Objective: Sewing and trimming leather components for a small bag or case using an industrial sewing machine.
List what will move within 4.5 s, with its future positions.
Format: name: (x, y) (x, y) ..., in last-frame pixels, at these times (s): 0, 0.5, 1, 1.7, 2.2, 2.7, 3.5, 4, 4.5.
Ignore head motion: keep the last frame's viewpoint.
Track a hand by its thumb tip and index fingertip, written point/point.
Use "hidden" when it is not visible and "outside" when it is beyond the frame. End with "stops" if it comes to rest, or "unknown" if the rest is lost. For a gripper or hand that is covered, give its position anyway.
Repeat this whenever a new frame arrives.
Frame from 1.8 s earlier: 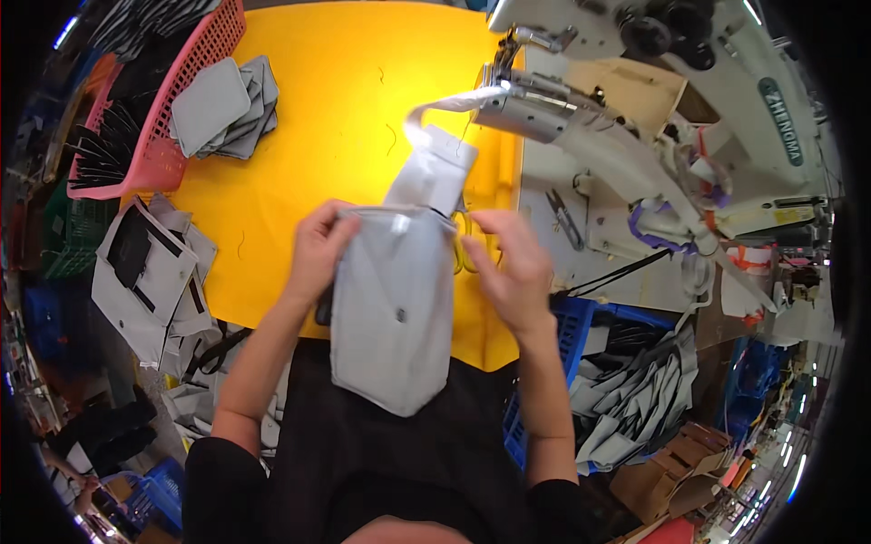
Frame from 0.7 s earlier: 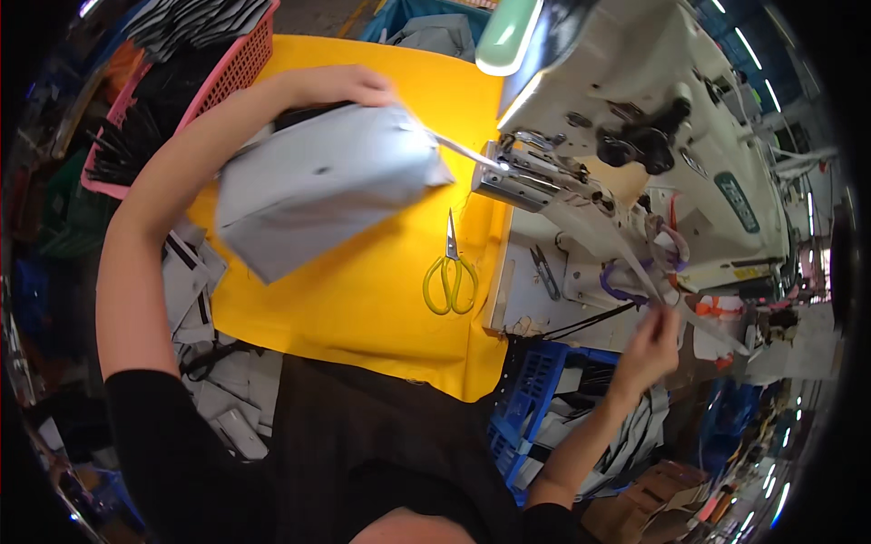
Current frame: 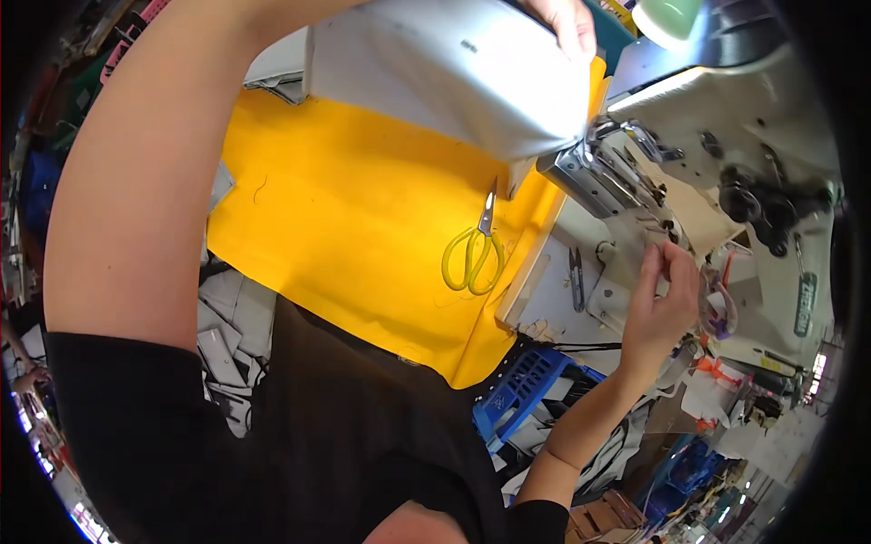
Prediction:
grey fabric bag with flap: (449, 71) (445, 49) (438, 77) (452, 108) (446, 122) (446, 125) (449, 108) (446, 104) (453, 117)
grey binding tape: (653, 234) (661, 252) (666, 285) (663, 311) stops
left hand: (558, 88)/(555, 95) (563, 98)/(553, 103) (586, 57)/(569, 65) (454, 117)/(483, 53) (449, 96)/(483, 91) (458, 95)/(518, 102) (476, 103)/(480, 84) (449, 62)/(461, 70) (504, 98)/(505, 89)
right hand: (650, 251)/(655, 243) (660, 273)/(661, 274) (664, 343)/(672, 339) (528, 209)/(541, 198) (510, 204)/(525, 196) (548, 188)/(552, 188) (549, 184)/(546, 187) (516, 189)/(529, 193) (539, 184)/(541, 189)

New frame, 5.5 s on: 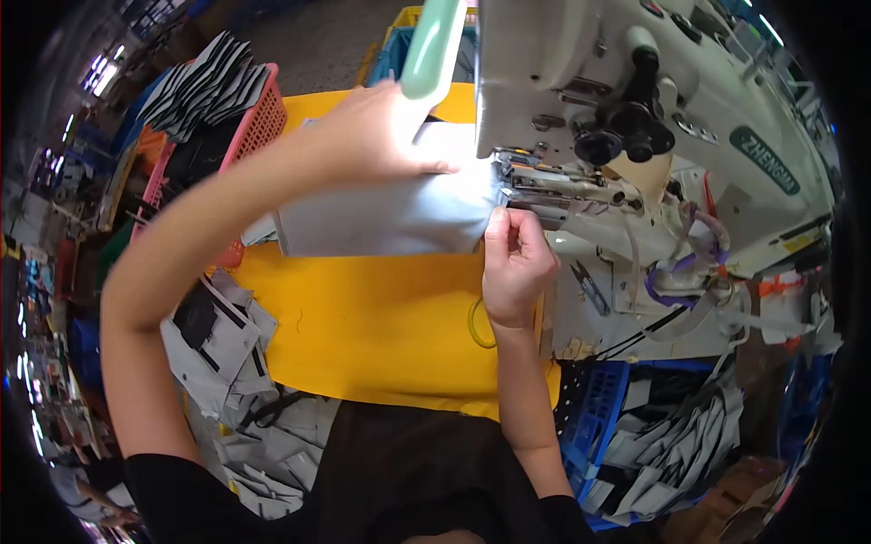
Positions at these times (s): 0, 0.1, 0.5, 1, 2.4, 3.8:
grey fabric bag with flap: (388, 204) (437, 211) (424, 231) (410, 216) (391, 250) (376, 239)
left hand: (437, 169)/(420, 127) (455, 181)/(443, 133) (474, 191)/(438, 164) (468, 184)/(426, 165) (482, 198)/(434, 178) (481, 174)/(445, 163)
right hand: (498, 216)/(496, 224) (499, 216)/(498, 224) (499, 214)/(498, 221) (473, 232)/(482, 241) (502, 239)/(503, 240) (508, 211)/(495, 215)

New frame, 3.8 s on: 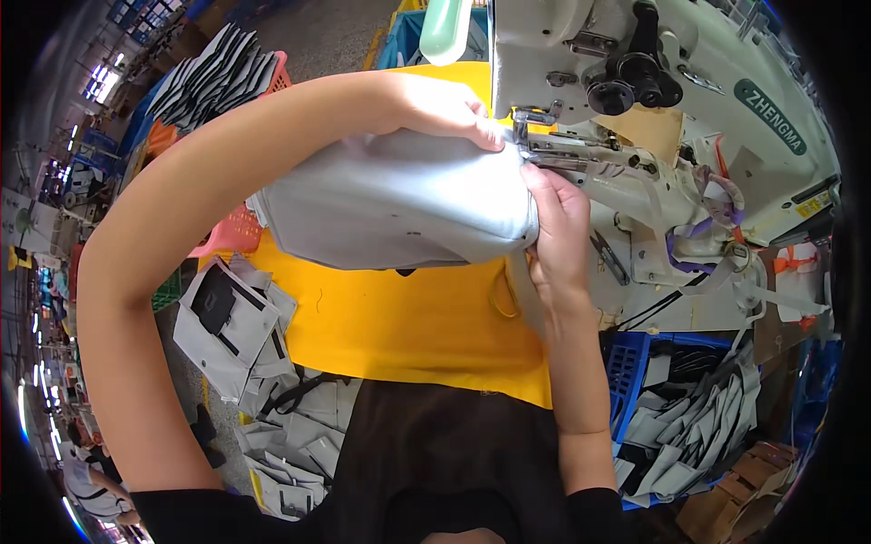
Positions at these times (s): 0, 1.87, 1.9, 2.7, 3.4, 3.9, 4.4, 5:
grey fabric bag with flap: (397, 201) (417, 166) (417, 166) (398, 141) (381, 179) (382, 193) (379, 190) (368, 188)
scissors with purple and white wrapped handles: (719, 197) (719, 197) (719, 197) (719, 197) (728, 205) (577, 243) (659, 280) (740, 202)
left hand: (497, 141)/(460, 134) (449, 124)/(436, 118) (440, 139)/(431, 138) (438, 171)/(461, 165) (428, 194)/(445, 174) (419, 208)/(435, 186) (417, 207)/(434, 186) (420, 202)/(440, 182)
right hand: (526, 177)/(513, 181) (729, 263)/(719, 253) (773, 278)/(765, 263) unknown

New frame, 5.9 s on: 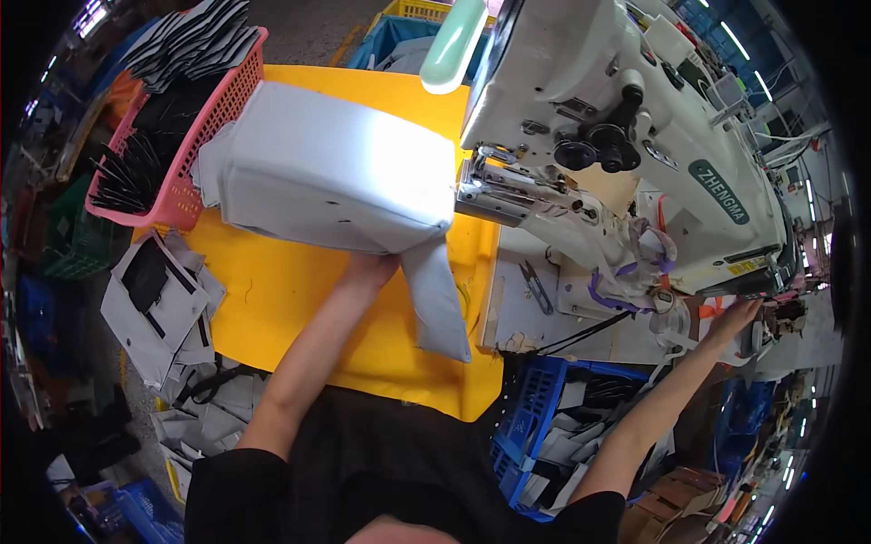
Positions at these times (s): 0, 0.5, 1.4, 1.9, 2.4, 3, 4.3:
grey fabric bag with flap: (340, 170) (333, 169) (350, 147) (367, 138) (358, 143) (324, 220) (376, 310)
black thread snips: (536, 287) (536, 287) (536, 287) (536, 287) (536, 287) hidden (465, 281)
left hand: (369, 203)/(384, 194) (357, 201)/(383, 190) (382, 176)/(391, 176) (398, 182)/(408, 181) (393, 188)/(401, 186) (356, 259)/(365, 255) (347, 323)/(354, 317)
right hand: (754, 292)/(757, 278) (483, 206)/(479, 188) (487, 210)/(483, 201) (815, 297)/(816, 301) (761, 297)/(765, 285) (520, 291)/(530, 269) (435, 277)/(442, 273)

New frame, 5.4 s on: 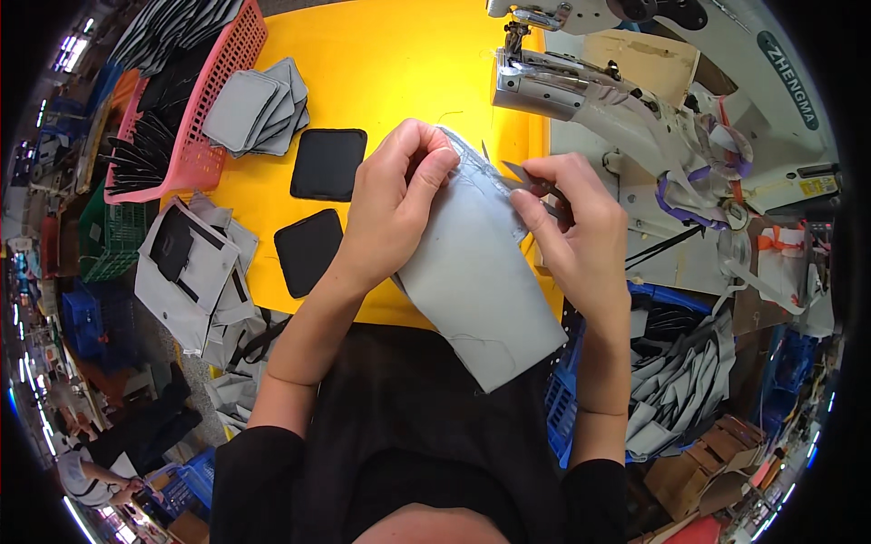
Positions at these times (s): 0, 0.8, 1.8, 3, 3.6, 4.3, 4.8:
grey fabric bag with flap: (463, 252) (472, 255) (468, 236) (478, 248) (470, 266) (483, 264) (462, 225)
black thread snips: (542, 190) (519, 187) (568, 176) (565, 234) stops
left hand: (449, 154)/(448, 166) (468, 171)/(466, 181) (340, 108)/(350, 152) (393, 215)/(397, 160) (391, 231)/(382, 172) (433, 306)/(422, 232) (370, 181)/(394, 201)
right hand: (526, 193)/(534, 181) (516, 196)/(517, 183) (561, 171)/(563, 166) (551, 320)/(551, 315) (528, 334)/(526, 337) (581, 151)/(568, 146) (570, 224)/(545, 193)

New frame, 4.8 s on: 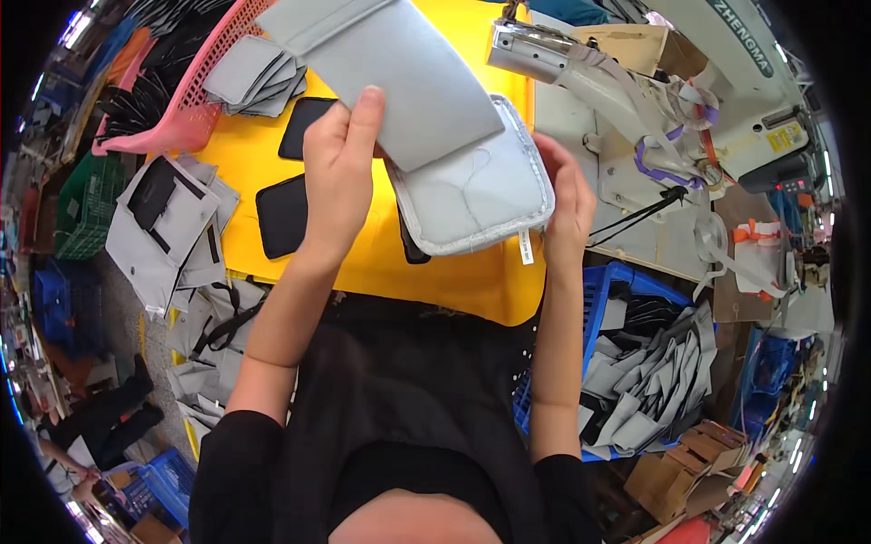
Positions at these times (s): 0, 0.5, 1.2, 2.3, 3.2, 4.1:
grey fabric bag with flap: (456, 156) (453, 156) (434, 142) (434, 137) (417, 257) (438, 249)
left hand: (377, 96)/(393, 128) (381, 93)/(395, 128) (352, 74)/(370, 103) (356, 79)/(369, 82) (435, 127)/(431, 134) (418, 136)/(422, 150)
right hand: (557, 166)/(533, 143) (516, 234)/(502, 220) (565, 238)/(567, 227) (595, 192)/(587, 177) (441, 267)/(443, 264) (556, 187)/(563, 174)

